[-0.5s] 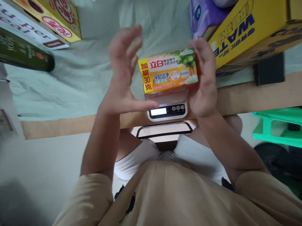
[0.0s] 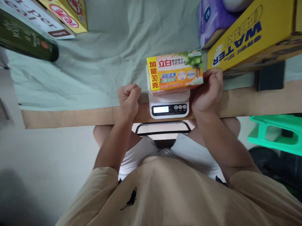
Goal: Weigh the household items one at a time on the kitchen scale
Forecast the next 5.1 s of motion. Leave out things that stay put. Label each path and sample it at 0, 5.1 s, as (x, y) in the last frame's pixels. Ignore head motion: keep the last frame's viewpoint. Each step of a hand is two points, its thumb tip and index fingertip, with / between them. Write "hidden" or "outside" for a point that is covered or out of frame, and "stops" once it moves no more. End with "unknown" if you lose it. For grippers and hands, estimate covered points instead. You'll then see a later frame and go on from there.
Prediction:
left hand: (140, 87)/(130, 101) (142, 99)/(133, 101)

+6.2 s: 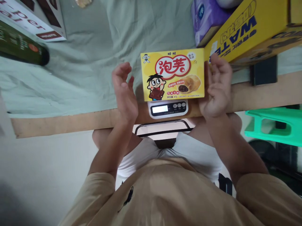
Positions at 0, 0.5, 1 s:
left hand: (125, 77)/(128, 69) (142, 91)/(143, 58) (142, 91)/(142, 57)
right hand: (212, 91)/(217, 62) (205, 91)/(202, 61) (203, 91)/(202, 61)

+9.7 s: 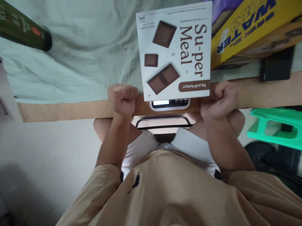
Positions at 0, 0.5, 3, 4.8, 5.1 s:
left hand: (119, 81)/(111, 96) (126, 79)/(120, 98) (125, 76)/(121, 96) unknown
right hand: (230, 81)/(219, 99) (225, 76)/(209, 82) unknown

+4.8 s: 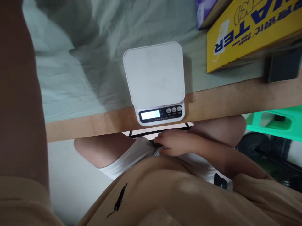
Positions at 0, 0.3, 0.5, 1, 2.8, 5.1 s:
small clear-wrapped pastry snack: hidden hidden hidden (118, 57) outside outside
right hand: (161, 153)/(158, 149) (186, 145)/(175, 142) (204, 67)/(200, 80) (172, 86)/(165, 43) (169, 102)/(167, 85) (178, 21)/(172, 51)

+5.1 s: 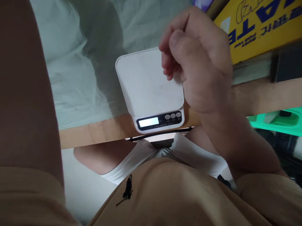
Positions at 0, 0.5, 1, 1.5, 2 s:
clear water bottle with green label: hidden hidden hidden (169, 23) (195, 31)
right hand: (173, 28)/(168, 60) (177, 37)/(174, 58) (175, 94)/(170, 80) (177, 128)/(182, 61) (203, 90)/(210, 104)

